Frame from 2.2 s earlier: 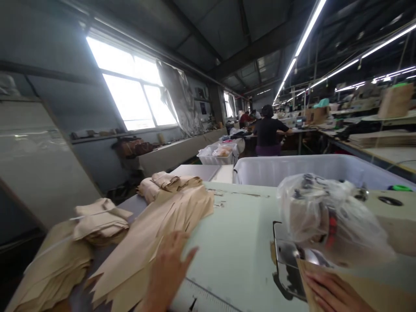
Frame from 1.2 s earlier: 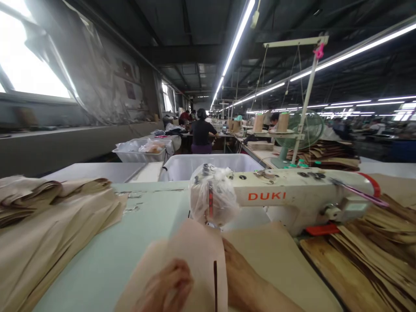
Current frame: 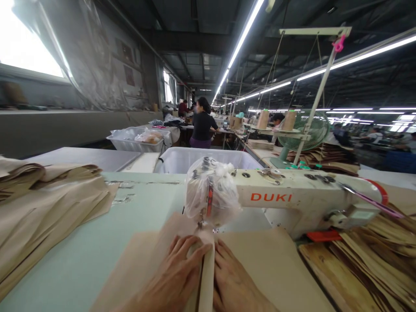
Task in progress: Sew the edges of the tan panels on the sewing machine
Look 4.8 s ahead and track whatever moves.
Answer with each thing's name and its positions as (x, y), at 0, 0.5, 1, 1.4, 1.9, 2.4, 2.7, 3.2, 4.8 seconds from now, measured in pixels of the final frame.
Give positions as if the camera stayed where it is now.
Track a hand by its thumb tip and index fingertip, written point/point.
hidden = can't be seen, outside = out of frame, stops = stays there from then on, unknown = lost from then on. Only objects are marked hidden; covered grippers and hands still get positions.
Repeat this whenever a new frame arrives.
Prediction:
tan fabric panel: (153, 267) (146, 270) (147, 273) (147, 273) (155, 254) (157, 250) (158, 248) (158, 237) hidden
tan panel with zipper: (270, 269) (267, 276) (265, 283) (264, 281) (257, 256) (256, 259) (256, 261) (255, 248) hidden
left hand: (195, 263)/(208, 247) (191, 265)/(195, 242) (194, 269)/(197, 243) (193, 277)/(199, 248) (194, 269)/(200, 251) unknown
right hand: (208, 284)/(195, 253) (212, 281)/(197, 250) (210, 279)/(197, 250) (209, 278)/(196, 251) (211, 265)/(199, 255) unknown

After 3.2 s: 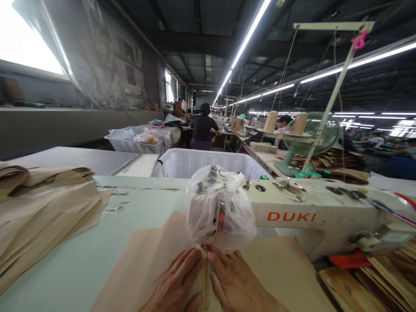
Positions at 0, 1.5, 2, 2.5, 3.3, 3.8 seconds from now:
tan fabric panel: (153, 264) hidden hidden hidden outside outside
tan panel with zipper: (270, 276) hidden hidden outside outside outside

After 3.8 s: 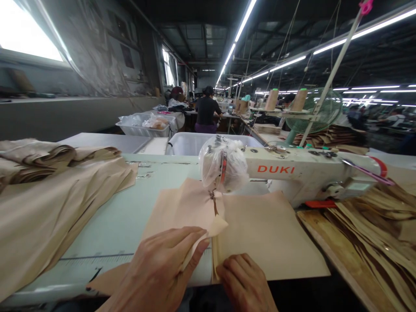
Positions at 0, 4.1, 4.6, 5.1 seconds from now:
tan fabric panel: (177, 217) hidden hidden (181, 190)
tan panel with zipper: (265, 236) (257, 207) (261, 206) (258, 200)
right hand: (225, 274)/(219, 276) (216, 204)/(215, 192) (225, 207)/(213, 198) (227, 209)/(213, 201)

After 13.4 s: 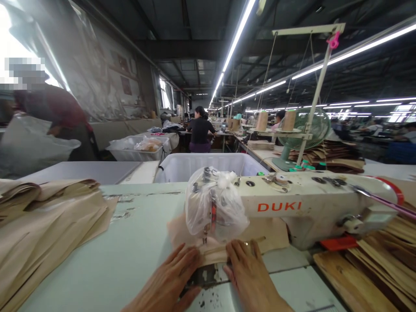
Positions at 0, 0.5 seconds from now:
right hand: (232, 267)/(226, 248) (253, 219)/(252, 230)

